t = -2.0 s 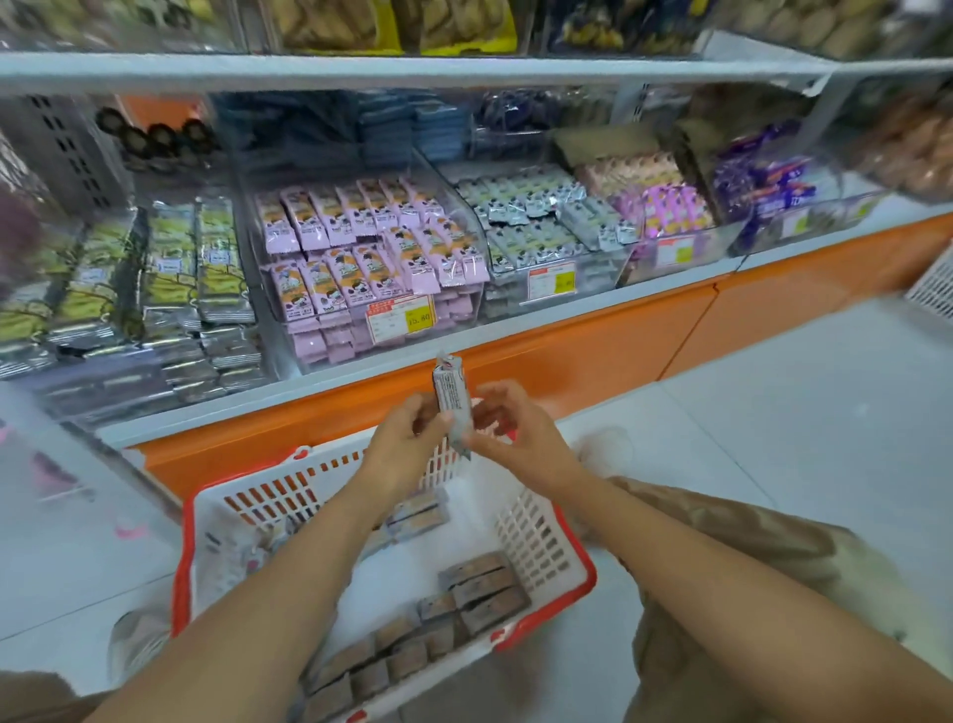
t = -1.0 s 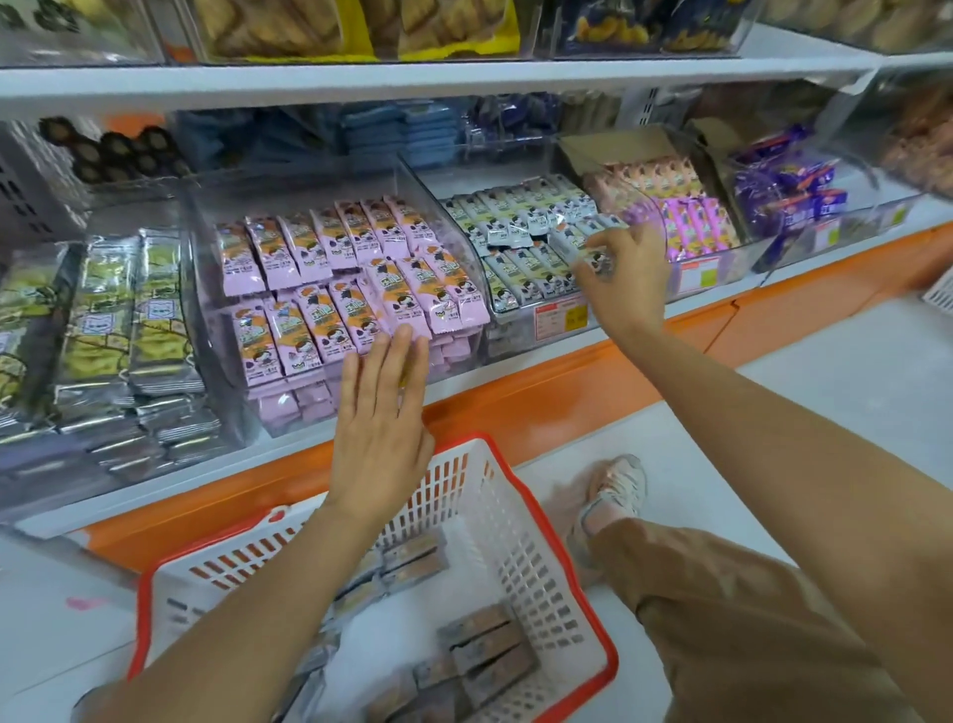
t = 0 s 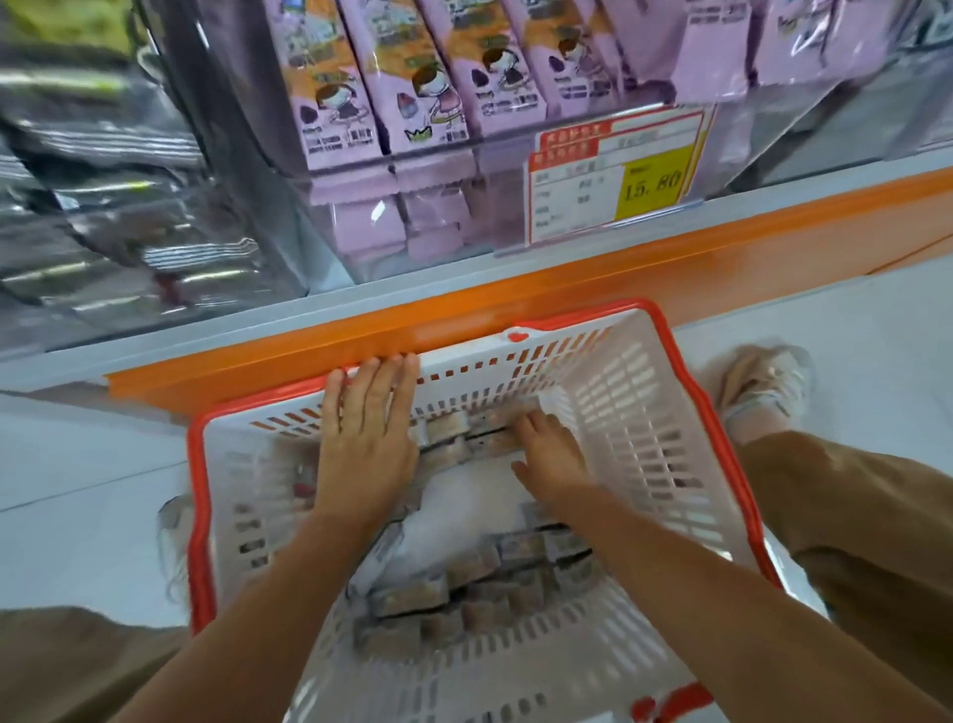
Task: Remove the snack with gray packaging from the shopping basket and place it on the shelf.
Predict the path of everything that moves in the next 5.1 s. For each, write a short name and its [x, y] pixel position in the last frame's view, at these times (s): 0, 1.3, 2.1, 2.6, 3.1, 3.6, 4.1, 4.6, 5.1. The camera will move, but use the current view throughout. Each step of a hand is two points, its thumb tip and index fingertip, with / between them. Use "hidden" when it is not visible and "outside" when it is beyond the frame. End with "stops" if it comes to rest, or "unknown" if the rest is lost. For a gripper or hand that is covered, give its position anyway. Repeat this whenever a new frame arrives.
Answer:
gray snack packet: [496, 443] [713, 393] outside outside stops
gray snack packet: [499, 416] [499, 416] [499, 416] [499, 416] [499, 416] [504, 435] [526, 437] [632, 425] outside
left hand: [398, 428]/[400, 355] [690, 398]/[702, 365] [557, 292]/[632, 76] [485, 435]/[514, 321] [409, 439]/[388, 364] [413, 429]/[392, 361] [421, 462]/[408, 375] [605, 424]/[609, 413] [704, 262]/outside
right hand: [518, 454]/[515, 415] [724, 474]/[765, 397] outside [661, 345]/[657, 312] [534, 432]/[536, 392] [544, 449]/[536, 423] [536, 441]/[545, 410] [664, 460]/[710, 362] outside

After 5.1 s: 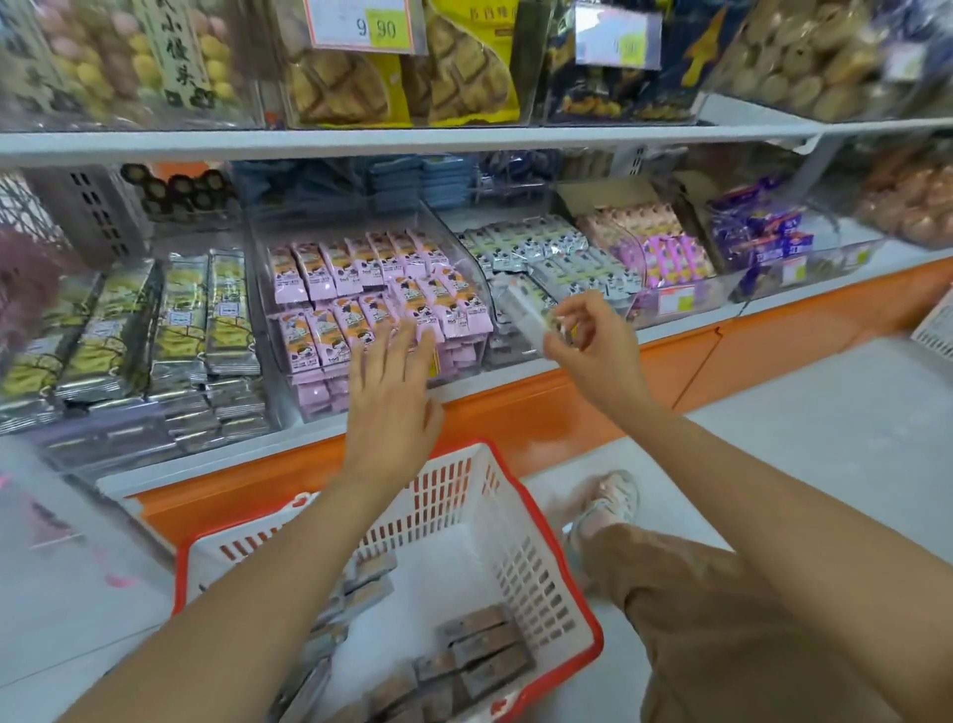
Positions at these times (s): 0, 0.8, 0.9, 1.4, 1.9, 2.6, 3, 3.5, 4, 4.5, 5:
gray snack packet: [529, 318] [525, 286] stops
gray snack packet: [471, 623] [471, 623] [471, 623] [471, 623] [452, 619] [423, 485] [484, 402] [513, 287] [499, 292] stops
gray snack packet: [484, 645] [484, 645] [484, 645] [484, 645] [484, 645] [484, 645] [484, 645] [484, 645] [484, 645] [469, 647] [461, 597]
left hand: [431, 386]/[423, 321] [389, 433]/[383, 363] [384, 465]/[380, 404] [327, 564]/[325, 490] [335, 541]/[327, 493] [408, 498]/[410, 471] [408, 419]/[409, 381] [382, 425]/[379, 346] [359, 512]/[365, 447] [332, 557]/[329, 490] [331, 560]/[328, 489]
right hand: [549, 336]/[555, 320] [503, 341]/[503, 332] [472, 398]/[473, 387] [438, 597]/[435, 579] [457, 613]/[456, 598] [450, 492]/[447, 468] [510, 413]/[520, 398] [520, 296]/[529, 285] [458, 411]/[458, 400] [460, 650]/[452, 625] [450, 599]/[437, 573]

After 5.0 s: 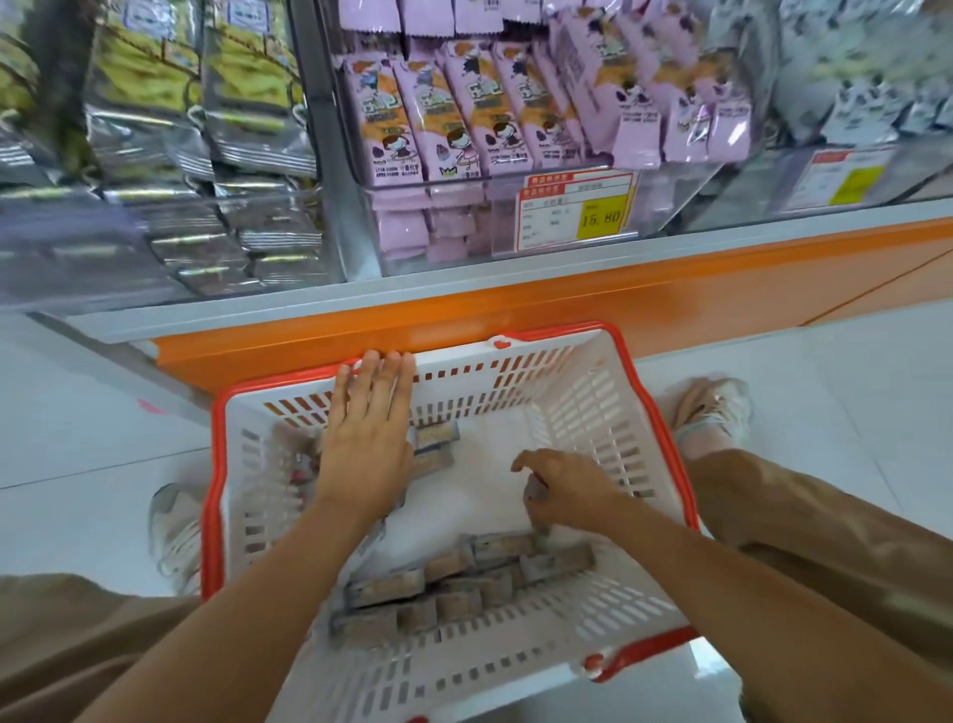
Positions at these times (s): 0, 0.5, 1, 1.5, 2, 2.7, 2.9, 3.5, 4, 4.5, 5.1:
gray snack packet: [536, 496] [704, 355] [857, 80] [804, 75] stops
gray snack packet: [503, 547] [503, 547] [503, 547] [503, 547] [503, 547] [479, 543] [500, 498] [648, 400] outside outside outside
left hand: [396, 439]/[398, 357] [494, 383]/[521, 273] [502, 296]/[537, 131] [505, 298]/[540, 134] [398, 442]/[394, 349] [381, 432]/[392, 358] [380, 440]/[389, 358] [459, 390]/[489, 266] [571, 262]/[625, 106] [793, 84]/outside [739, 110]/outside
right hand: [526, 500]/[512, 466] [760, 375]/[774, 359] [887, 88]/[921, 99] [810, 127]/[818, 84] [505, 463]/[506, 438] [495, 537]/[474, 512] [502, 518]/[482, 466] [652, 413]/[697, 392] outside outside outside

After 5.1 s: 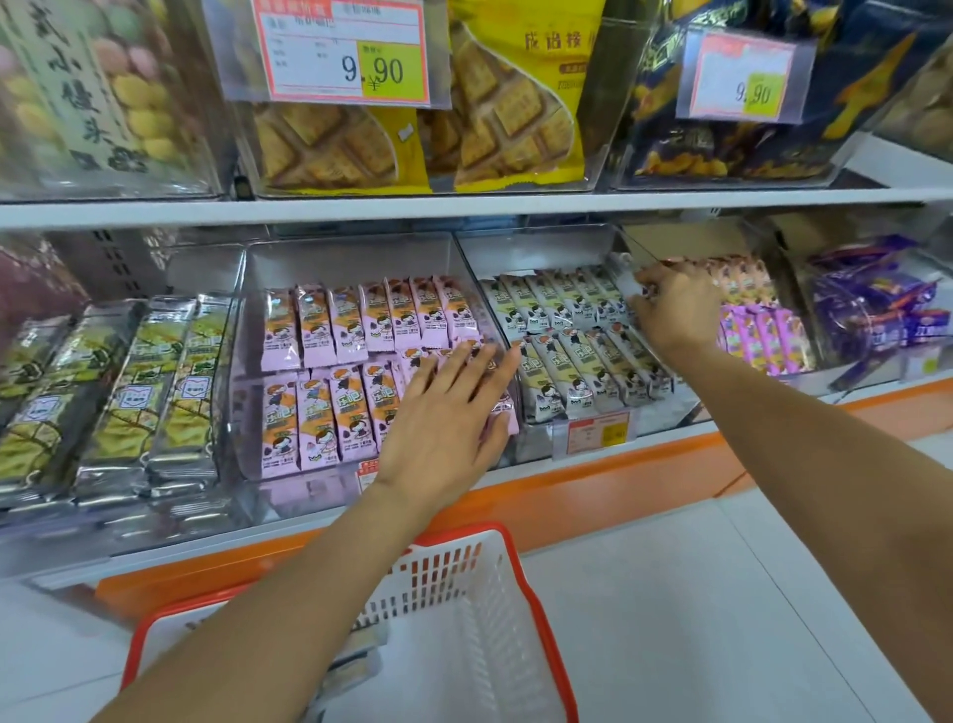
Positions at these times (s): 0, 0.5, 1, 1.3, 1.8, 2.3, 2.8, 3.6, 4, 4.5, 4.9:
gray snack packet: outside outside outside outside outside [477, 615] [638, 336] [610, 288] [610, 296] stops
left hand: [501, 408]/[507, 348] [452, 505]/[476, 439] [304, 647]/[306, 569] [285, 657]/[293, 573] [295, 645]/[296, 570] [354, 611]/[367, 531] [443, 480]/[441, 407] [440, 478]/[435, 403] [419, 506]/[416, 429] [282, 636]/[278, 572] [269, 639]/[276, 575]
right hand: [637, 295]/[643, 275] [543, 385]/[531, 378] [391, 636]/[386, 625] outside outside [500, 615]/[489, 594] [677, 351]/[700, 357] [606, 305]/[621, 289] [536, 381]/[534, 372] [384, 667]/[381, 654] [365, 693]/[366, 659]

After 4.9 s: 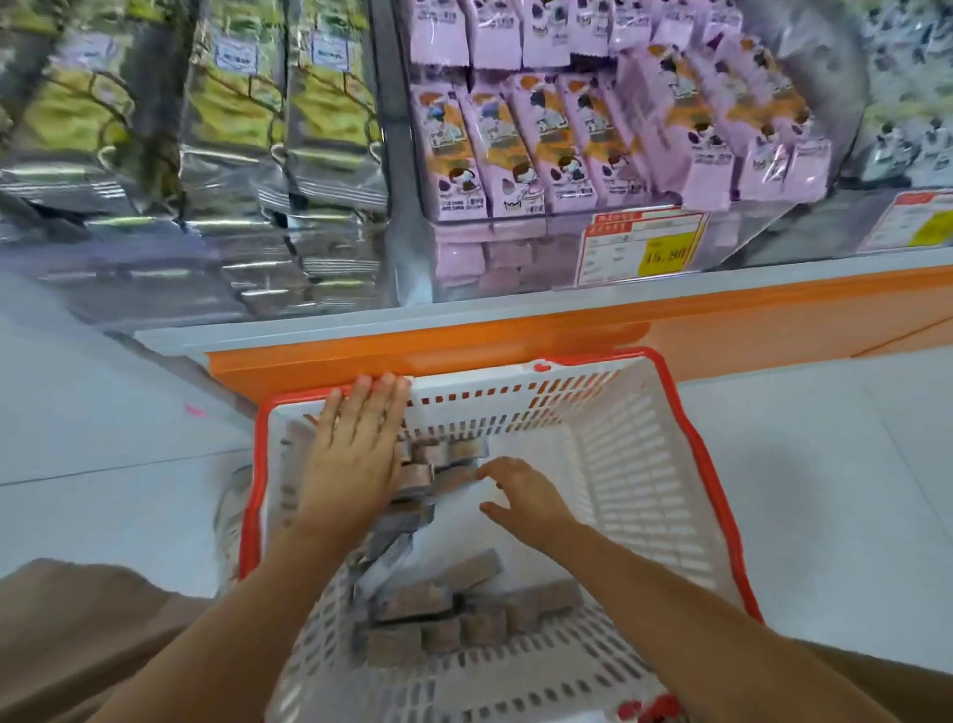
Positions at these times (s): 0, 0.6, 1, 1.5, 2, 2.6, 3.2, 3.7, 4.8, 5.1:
gray snack packet: [456, 477] [452, 503] [506, 474] [589, 441] [843, 302] outside outside outside stops
gray snack packet: [412, 477] [412, 477] [412, 477] [412, 477] [412, 477] [412, 477] [412, 477] [412, 477] [438, 482] [491, 459]
left hand: [393, 440]/[396, 379] [396, 445]/[397, 380] [400, 457]/[394, 382] [595, 451]/[597, 438] [713, 363]/[734, 293] [663, 286]/[681, 164] [639, 297]/[688, 161] [460, 436]/[474, 359] [402, 441]/[408, 380] [435, 457]/[437, 397]
right hand: [479, 498]/[476, 469] [487, 521]/[478, 503] [509, 475]/[517, 455] [616, 437]/[638, 376] [890, 398]/outside outside outside [554, 418]/[554, 399] [458, 489]/[464, 475] [512, 450]/[517, 425]

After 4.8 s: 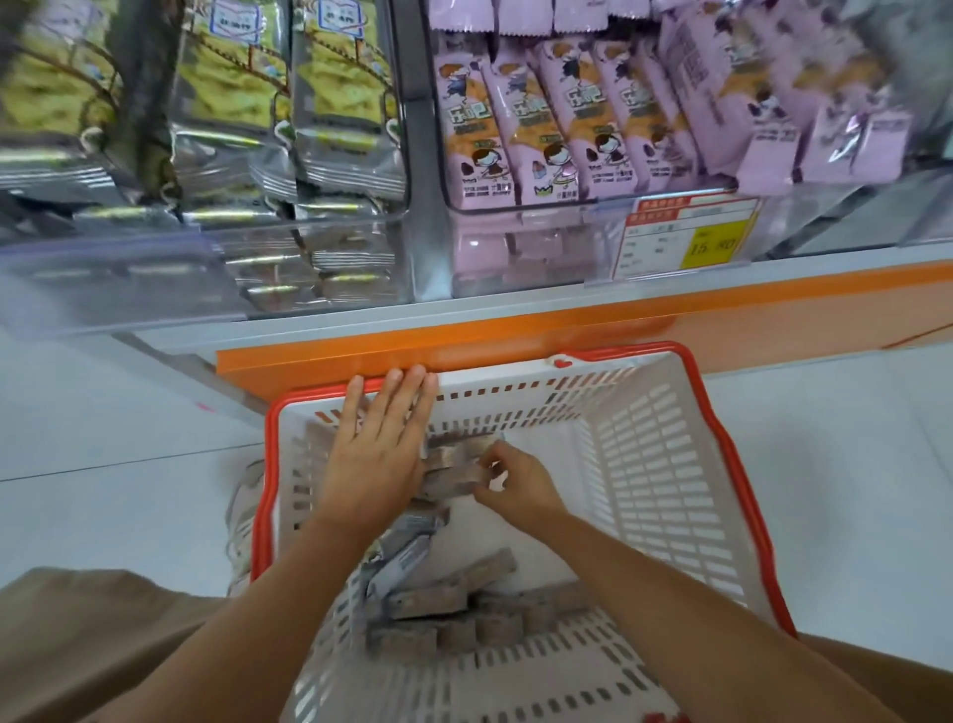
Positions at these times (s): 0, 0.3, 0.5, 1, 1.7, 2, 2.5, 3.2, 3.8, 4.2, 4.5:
gray snack packet: [454, 479] [512, 460] [548, 445] [789, 403] outside outside outside stops
gray snack packet: [478, 446] [478, 446] [478, 446] [478, 446] [478, 446] [478, 446] [478, 446] [478, 446] [451, 461] [500, 444] [586, 403]
left hand: [418, 439]/[425, 375] [453, 457]/[455, 394] [558, 464]/[553, 410] [750, 408]/[769, 363] [686, 273]/[736, 130] [685, 264]/[726, 126] [652, 306]/[730, 148] [403, 464]/[406, 376] [393, 453]/[408, 371] [459, 466]/[449, 392] [625, 440]/[615, 391]
right hand: [475, 486]/[482, 472] [534, 450]/[540, 424] [574, 435]/[587, 399] [803, 474]/[847, 420] outside outside outside [498, 461]/[498, 438] [462, 466]/[459, 428] [523, 442]/[526, 414] [644, 405]/[666, 350]

